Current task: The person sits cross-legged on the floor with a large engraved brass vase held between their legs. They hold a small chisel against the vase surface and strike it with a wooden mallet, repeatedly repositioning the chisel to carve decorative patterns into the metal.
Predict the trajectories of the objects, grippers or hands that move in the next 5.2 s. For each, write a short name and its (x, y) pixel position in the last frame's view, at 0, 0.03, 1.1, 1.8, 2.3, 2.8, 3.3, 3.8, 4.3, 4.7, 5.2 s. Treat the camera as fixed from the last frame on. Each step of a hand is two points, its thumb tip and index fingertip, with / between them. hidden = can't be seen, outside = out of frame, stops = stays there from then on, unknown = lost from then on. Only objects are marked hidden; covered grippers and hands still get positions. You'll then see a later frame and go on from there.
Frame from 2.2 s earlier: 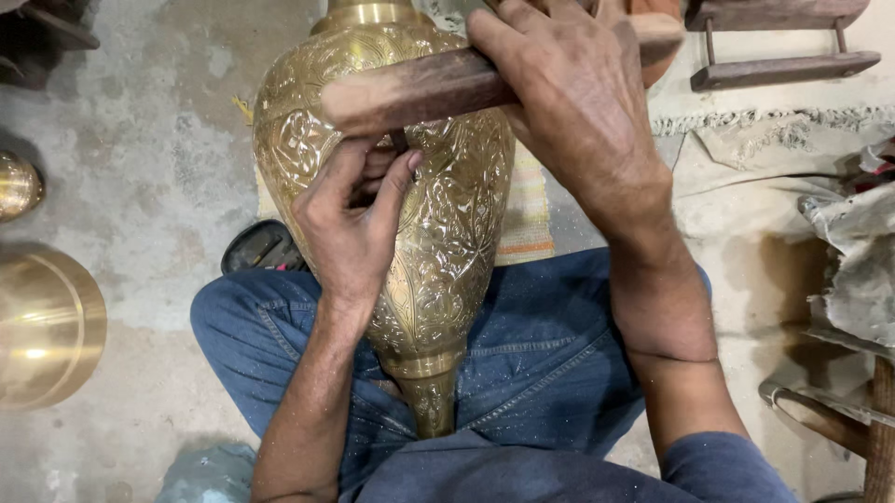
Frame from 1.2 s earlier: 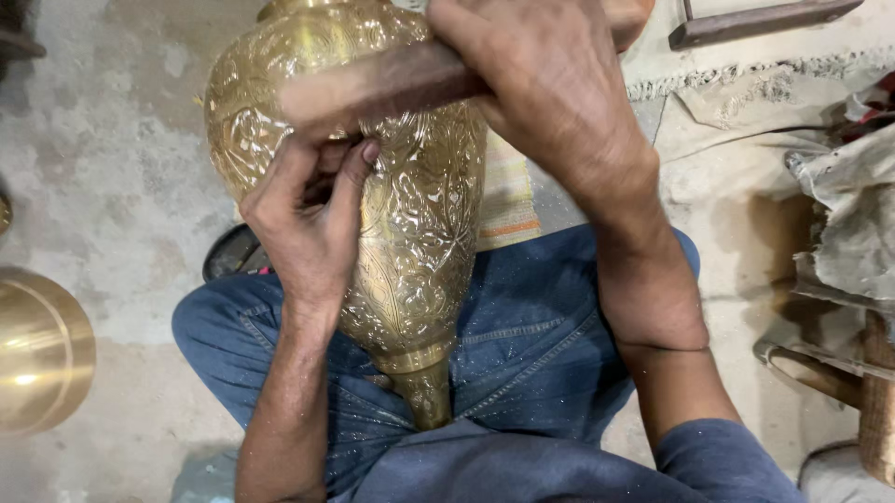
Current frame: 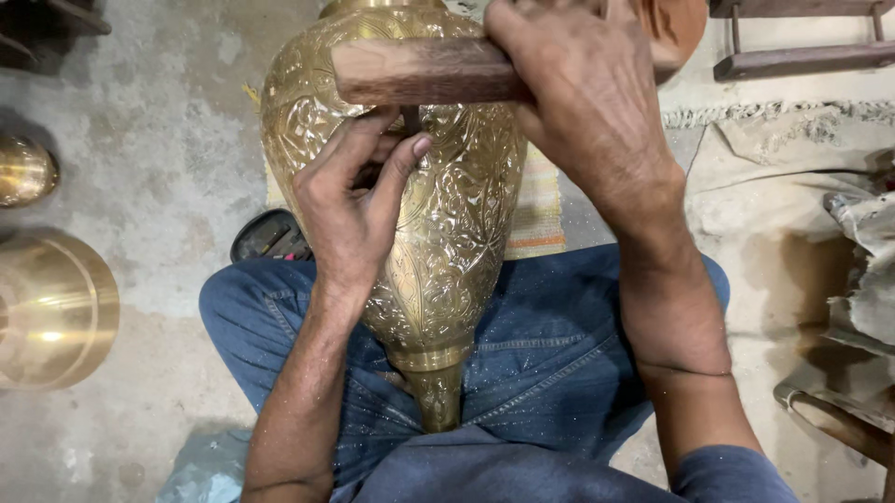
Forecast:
wooden mallet: (503, 67) (502, 64) (487, 23) (587, 8) (516, 74) (528, 16) (514, 71) (549, 15) (520, 32) (519, 32) (509, 95)
small metal chisel: (411, 120) (411, 120) (416, 110) (419, 111) (417, 118) (419, 119) (415, 115) (418, 109) (420, 108) (423, 112) (435, 142)
left hand: (421, 145)/(402, 114) (421, 145)/(403, 112) (423, 142)/(407, 103) (426, 139)/(408, 102) (425, 140)/(411, 129) (423, 149)/(411, 109) (422, 143)/(404, 130) (419, 141)/(408, 101) (420, 143)/(409, 104) (422, 151)/(411, 114) (429, 166)/(422, 144)
right hand: (516, 70)/(510, 40) (512, 68)/(507, 28) (517, 45)/(510, 8) outside (525, 67)/(530, 42) (520, 35)/outside (507, 74)/(513, 50) (502, 52)/(526, 21) (511, 81)/(500, 38) (495, 75)/(501, 12) (530, 99)/(529, 71)

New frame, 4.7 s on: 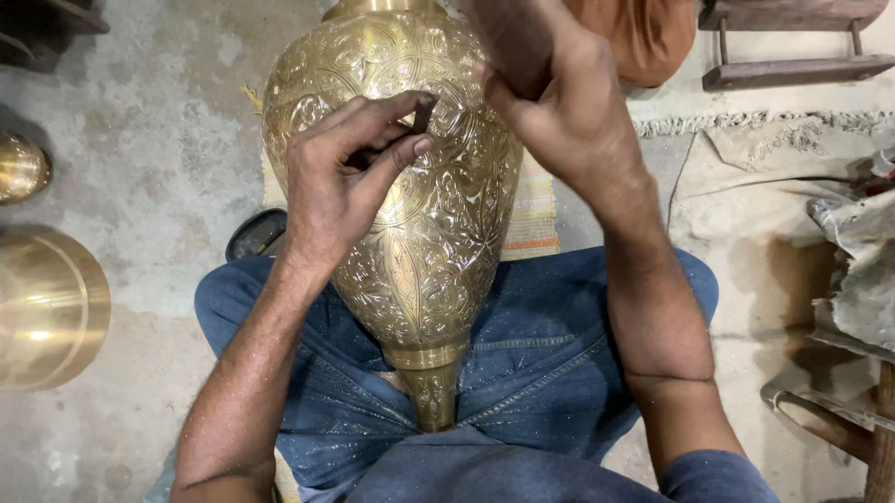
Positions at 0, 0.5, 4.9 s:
wooden mallet: (517, 39) (507, 100) (513, 48)
small metal chisel: (422, 115) (434, 144) (406, 127)
left hand: (420, 153)/(411, 116) (428, 167)/(421, 146) (415, 144)/(397, 116)
right hand: (494, 80)/(501, 19) (526, 104)/(526, 77) (539, 49)/(551, 44)

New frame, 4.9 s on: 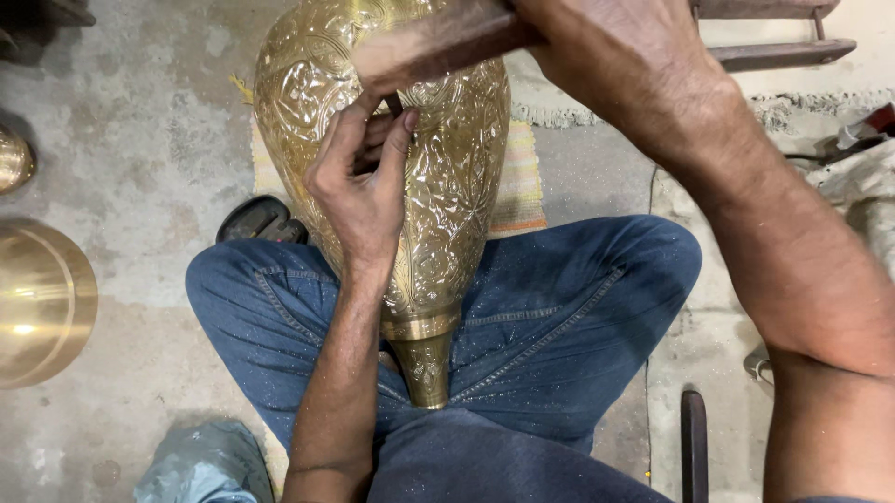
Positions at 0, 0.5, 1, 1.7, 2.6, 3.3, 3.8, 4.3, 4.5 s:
wooden mallet: (496, 25) (498, 27) (490, 22) (496, 27) (514, 72) (510, 49) (508, 36) (484, 67) (497, 33)
small metal chisel: (394, 105) (398, 103) (399, 99) (403, 100) (415, 132) (412, 153) (410, 142) stops
left hand: (404, 122)/(385, 94) (407, 123)/(387, 94) (408, 124)/(391, 96) (410, 124)/(394, 97) (426, 154)/(408, 125) (417, 165)/(399, 149) (420, 165)/(401, 141) stops
right hand: (521, 25)/(532, 21) (521, 27)/(531, 17) (509, 30)/(530, 33) (511, 37)/(520, 11) (516, 72)/(510, 39) (511, 14)/outside (507, 62)/(495, 57) (476, 67)/(481, 49) (452, 81)/(468, 32)

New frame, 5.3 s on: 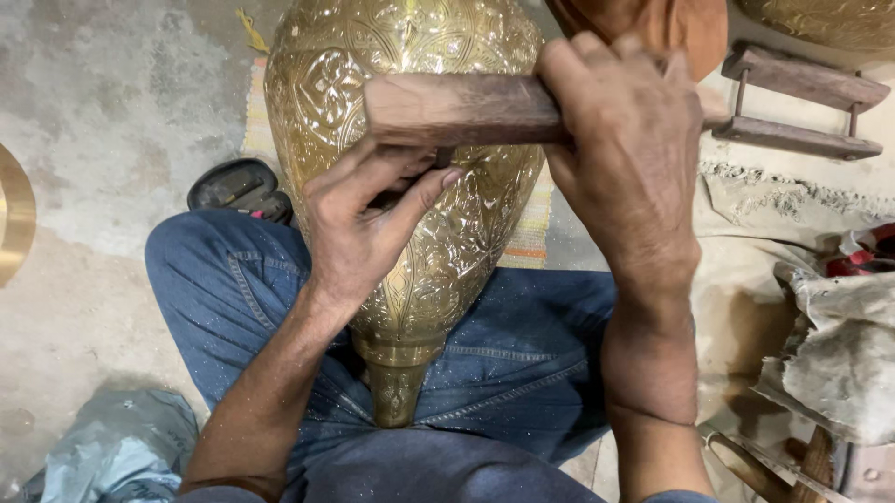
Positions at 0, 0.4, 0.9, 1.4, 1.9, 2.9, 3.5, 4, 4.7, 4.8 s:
wooden mallet: (538, 109) (525, 108) (534, 116) (533, 111) (526, 99) (556, 68) (612, 57) (611, 62) (555, 65) (563, 70)
small metal chisel: (443, 158) (446, 150) (442, 163) (446, 161) (448, 154) (448, 141) (448, 133) stops
left hand: (447, 177)/(437, 151) (449, 183)/(435, 147) (446, 180)/(435, 149) (448, 181)/(435, 152) (445, 187)/(434, 158) (443, 166)/(445, 126) stops
right hand: (537, 94)/(558, 76) (527, 104)/(545, 81) (531, 105)/(551, 84) (530, 91)/(550, 71) (540, 95)/(545, 71) (565, 77)/(584, 16) (522, 74)/(543, 76) (526, 91)/(550, 102) (548, 91)/(552, 76) (541, 93)/(547, 83)

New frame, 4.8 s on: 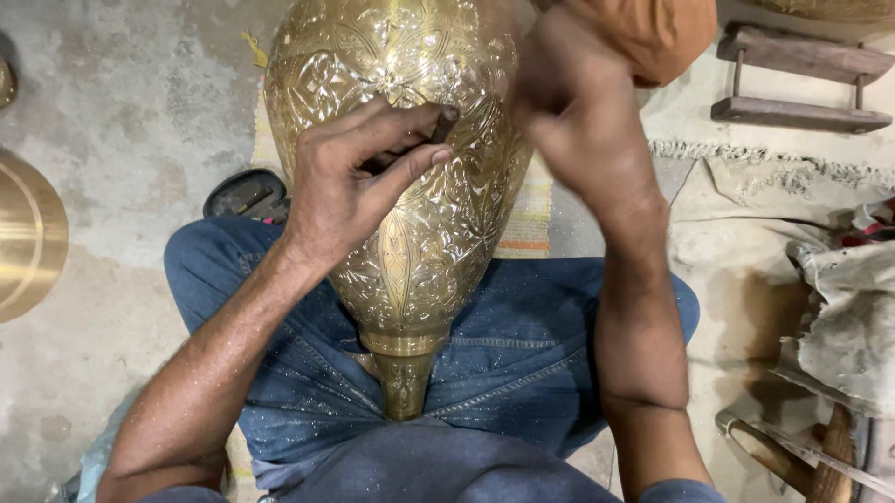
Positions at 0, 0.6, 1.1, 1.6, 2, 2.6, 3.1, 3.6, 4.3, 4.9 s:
wooden mallet: (545, 63) (518, 78) (552, 48) (541, 63) (550, 64) (555, 32) (546, 34) (536, 42) (561, 59) (532, 97)
small metal chisel: (443, 126) (445, 128) (447, 126) (415, 106) (419, 120) (422, 112) (424, 113) (427, 114) (423, 145) (422, 144)
left hand: (439, 159)/(436, 121) (438, 156)/(431, 127) (437, 160)/(433, 121) (422, 135)/(409, 102) (428, 145)/(413, 108) (427, 141)/(410, 104) (430, 144)/(415, 105) (429, 147)/(416, 114) (431, 167)/(415, 132) (427, 165)/(413, 141)
right hand: (527, 86)/(531, 76) (522, 89)/(540, 54) (532, 102)/(533, 76) (532, 70)/(541, 23) (541, 63)/(541, 18) (531, 58)/(535, 19) (531, 60)/outside (511, 87)/(515, 35) (563, 56)/(566, 19) (519, 86)/(538, 51)

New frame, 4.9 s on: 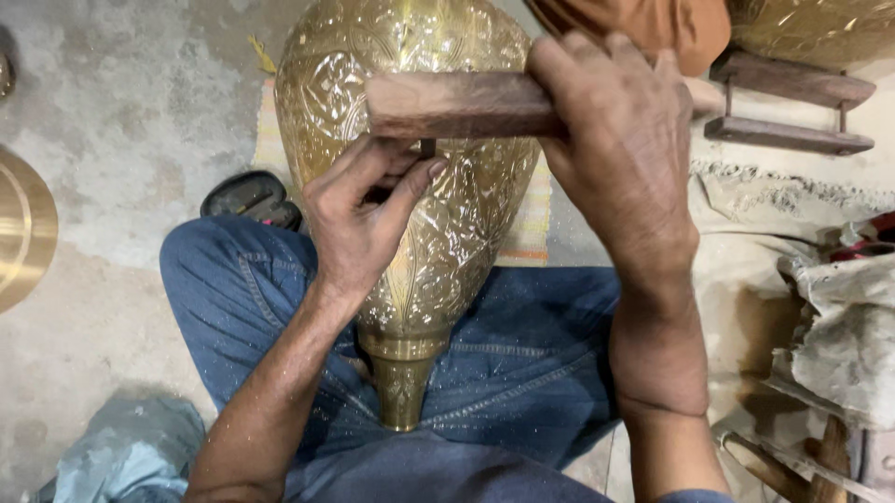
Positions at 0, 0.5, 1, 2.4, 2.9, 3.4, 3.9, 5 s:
wooden mallet: (538, 105) (512, 78) (533, 63) (521, 93) (628, 38) (509, 85) (533, 70) (504, 103)
right hand: (525, 94)/(547, 60) (524, 111)/(544, 52) (493, 105)/(502, 28) (518, 90)/(537, 70) (524, 75)/(551, 70) (511, 105)/(525, 73) (498, 111)/(512, 56) (522, 96)/(525, 75)

